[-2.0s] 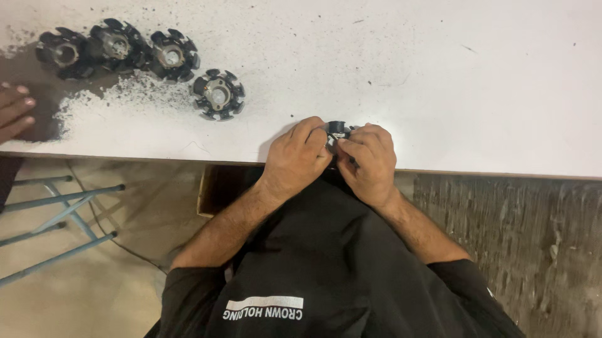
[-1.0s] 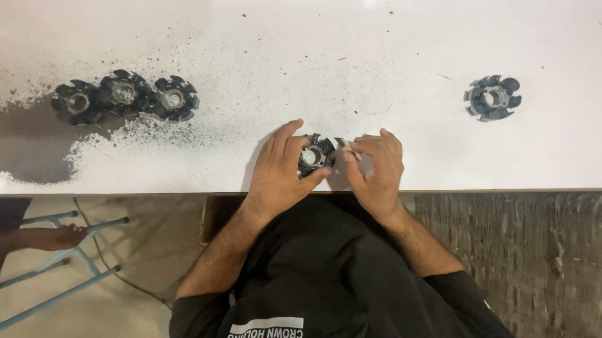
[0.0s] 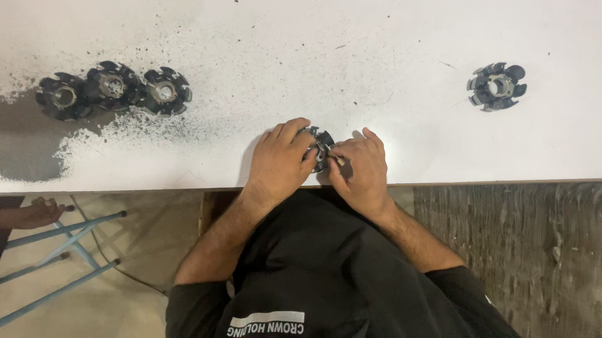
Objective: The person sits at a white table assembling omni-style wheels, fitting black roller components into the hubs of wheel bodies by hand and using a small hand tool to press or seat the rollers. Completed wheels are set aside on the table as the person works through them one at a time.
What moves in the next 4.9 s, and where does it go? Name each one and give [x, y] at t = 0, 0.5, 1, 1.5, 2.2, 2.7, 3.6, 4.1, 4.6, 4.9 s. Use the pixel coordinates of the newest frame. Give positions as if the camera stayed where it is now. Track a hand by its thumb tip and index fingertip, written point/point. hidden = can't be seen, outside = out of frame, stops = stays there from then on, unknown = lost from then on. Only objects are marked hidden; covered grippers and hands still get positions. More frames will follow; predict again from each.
black segmented wheel with metal hub: [311, 150] [312, 151] [312, 150] [314, 149] [312, 151] [317, 151] [323, 156] stops
small blade tool with pale handle: [337, 159] [332, 157] [335, 155] [333, 153] [348, 145] [339, 142] [341, 156] [336, 156] stops
left hand: [313, 153]/[310, 141] [313, 157]/[310, 149] [312, 150]/[309, 146] [314, 149]/[311, 144] [299, 142]/[290, 134] [311, 147]/[307, 138] [310, 147]/[310, 137] [308, 151]/[306, 146] [311, 156]/[311, 148] [314, 157]/[312, 147]
right hand: [332, 160]/[336, 151] [329, 158]/[330, 150] [330, 157]/[332, 150] [330, 157]/[331, 149] [341, 148]/[347, 142] [338, 142]/[341, 135] [336, 154]/[339, 150] [332, 159]/[335, 152] stops

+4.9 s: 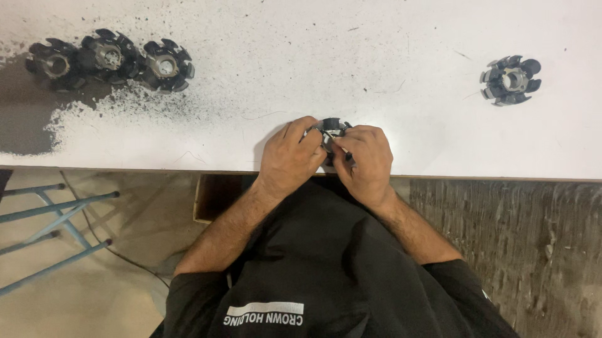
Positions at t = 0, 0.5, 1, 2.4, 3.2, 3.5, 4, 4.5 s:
black segmented wheel with metal hub: [330, 142] [393, 113] [465, 84] stops
black segmented wheel with metal hub: [167, 66] [167, 66] [265, 100] [325, 134] stops
small blade tool with pale handle: [338, 144] [411, 114] [426, 113] [347, 139] [348, 139] [348, 138] [359, 128] [357, 129]
left hand: [318, 144]/[318, 134] [231, 77]/[193, 52] [275, 128]/[233, 55] [326, 137]/[325, 129] [328, 134]/[326, 124] [327, 132]/[326, 124] [327, 134]/[317, 120] [324, 132]/[321, 121]
right hand: [336, 144]/[339, 138] [407, 112]/[416, 110] [423, 118]/[432, 115] [343, 141]/[349, 134] [346, 141]/[349, 135] [345, 141]/[348, 134] [354, 129]/[361, 125] [352, 129]/[357, 124]

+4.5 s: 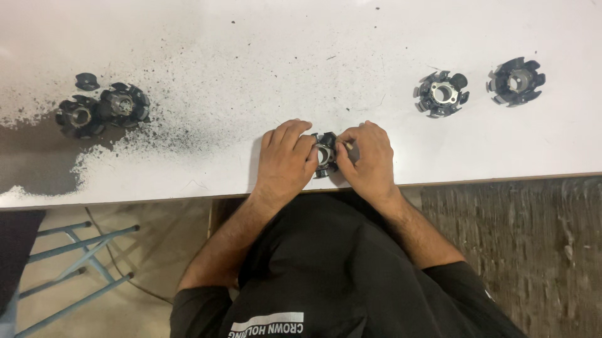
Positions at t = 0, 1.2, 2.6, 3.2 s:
black segmented wheel with metal hub: [318, 155] [323, 160] [327, 160] [398, 116]
small blade tool with pale handle: [344, 145] [339, 160] [335, 160] [414, 122]
left hand: [316, 151]/[311, 141] [314, 154]/[312, 145] [315, 157]/[314, 152] [163, 88]/[106, 81]
right hand: [340, 145]/[344, 141] [334, 162]/[337, 154] [332, 163]/[334, 155] [408, 125]/[415, 123]

